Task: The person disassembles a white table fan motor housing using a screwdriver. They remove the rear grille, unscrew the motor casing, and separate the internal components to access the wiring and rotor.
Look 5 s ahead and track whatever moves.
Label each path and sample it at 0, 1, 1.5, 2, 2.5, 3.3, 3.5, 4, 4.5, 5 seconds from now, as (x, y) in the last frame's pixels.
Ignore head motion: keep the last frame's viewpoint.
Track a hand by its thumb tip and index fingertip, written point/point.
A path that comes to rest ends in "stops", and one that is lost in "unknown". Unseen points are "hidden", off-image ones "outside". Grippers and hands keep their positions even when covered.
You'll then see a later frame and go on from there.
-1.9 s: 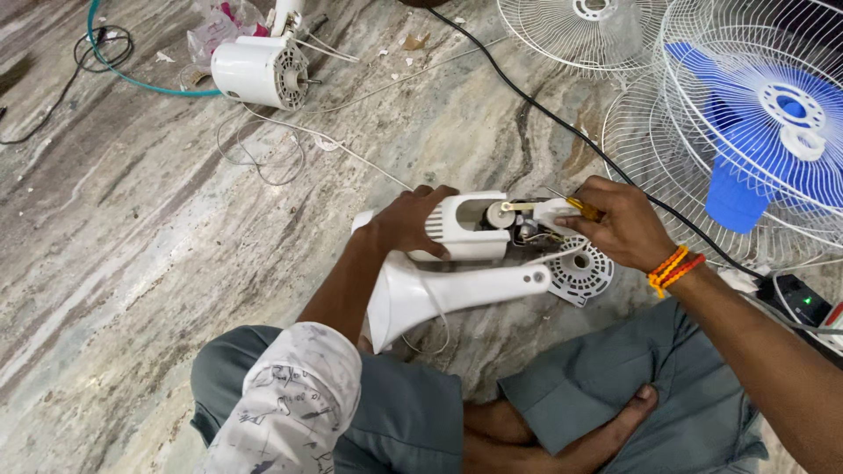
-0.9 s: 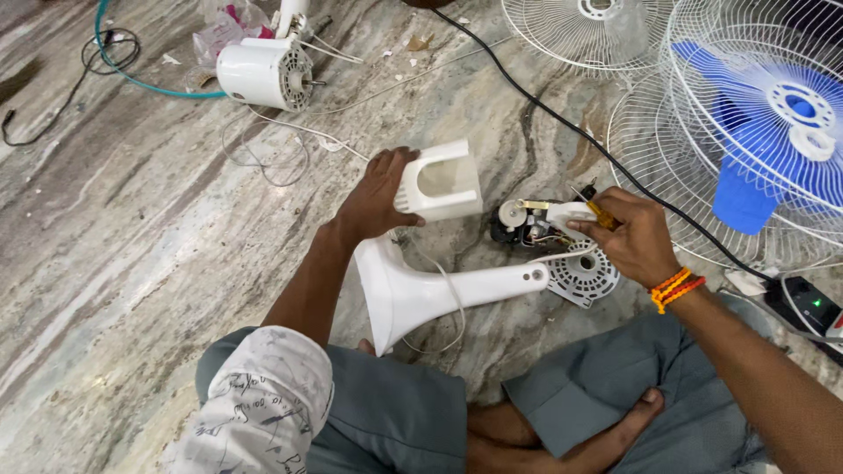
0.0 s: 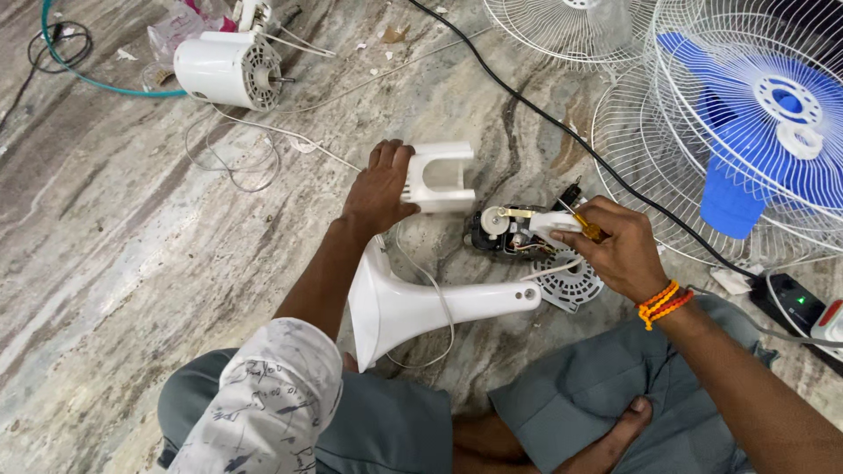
white plastic motor cover: (435, 178) (409, 117) stops
yellow-handled screwdriver: (585, 222) (596, 219) (597, 221) (594, 213) (604, 213) (542, 225) (541, 225) (538, 224) (532, 221) (527, 220)
white neck bracket with metal link: (555, 226) (566, 220) (566, 222) (565, 218) (569, 211) (575, 199) (575, 199) (575, 199) hidden hidden
left hand: (417, 214)/(410, 152) (500, 232)/(507, 200) (502, 228)/(503, 207) (504, 256)/(502, 211) (506, 248)/(504, 205) (509, 249)/(505, 205) (509, 249)/(505, 205) (510, 249)/(506, 205) (510, 249)/(508, 207) (515, 256)/(510, 211)
right hand: (557, 237)/(571, 222) (566, 230)/(590, 225) (563, 232)/(586, 222) (565, 226)/(593, 223) (593, 217)/(611, 197) (540, 231)/(549, 237) (535, 230)/(553, 239) (532, 229)/(549, 240) (527, 226)/(540, 228) (533, 220)/(545, 219)

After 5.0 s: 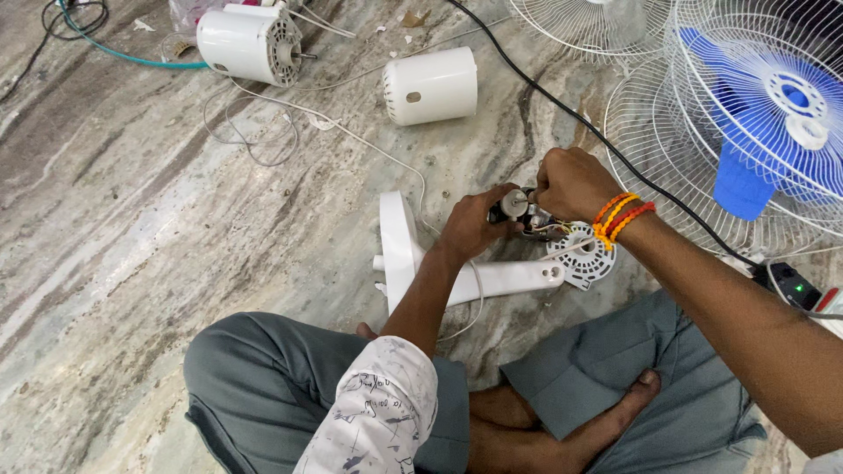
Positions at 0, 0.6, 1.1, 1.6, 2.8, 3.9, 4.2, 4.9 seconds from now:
right hand: (540, 198)/(550, 197) (530, 201)/(548, 201) (538, 201)/(564, 199) (538, 202)/(555, 204) (543, 207)/(558, 226) (554, 217)/(558, 207) (543, 203)/(552, 189) (542, 201)/(552, 201)

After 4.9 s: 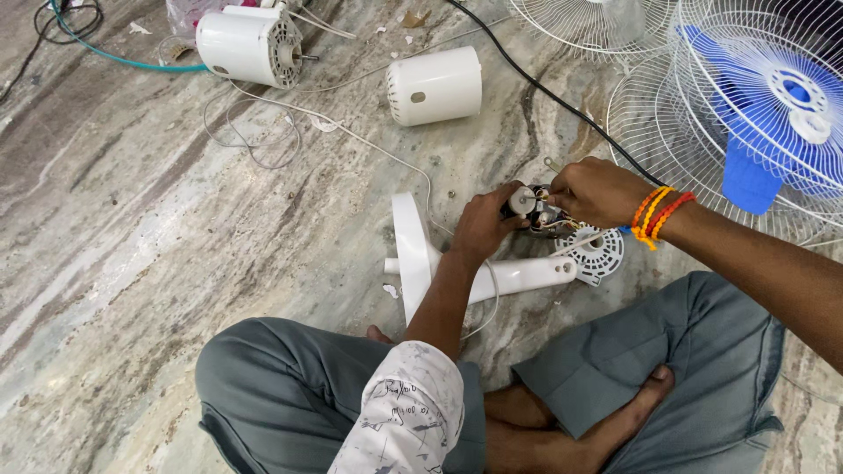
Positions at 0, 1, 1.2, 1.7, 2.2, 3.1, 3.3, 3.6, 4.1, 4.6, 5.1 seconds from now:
right hand: (549, 202)/(558, 201) (547, 200)/(575, 205) (543, 202)/(570, 200) (550, 200)/(562, 191) (567, 209)/(572, 205) (551, 202)/(555, 201) (560, 202)/(566, 203) (570, 211)/(573, 204) (555, 199)/(581, 206) (561, 201)/(575, 197) (551, 193)/(573, 198)

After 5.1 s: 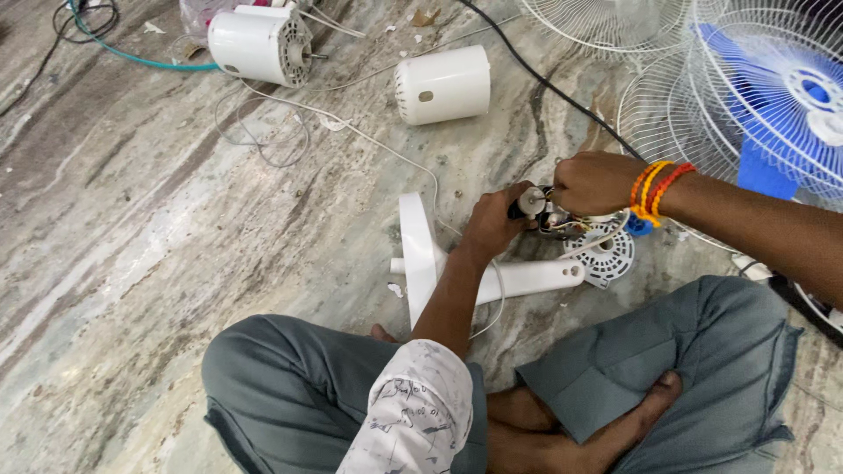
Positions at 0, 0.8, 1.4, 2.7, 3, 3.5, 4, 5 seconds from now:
right hand: (556, 194)/(578, 198) (578, 208)/(577, 200) (548, 194)/(581, 210) (559, 203)/(577, 199) (560, 199)/(583, 195) (555, 202)/(584, 192) stops

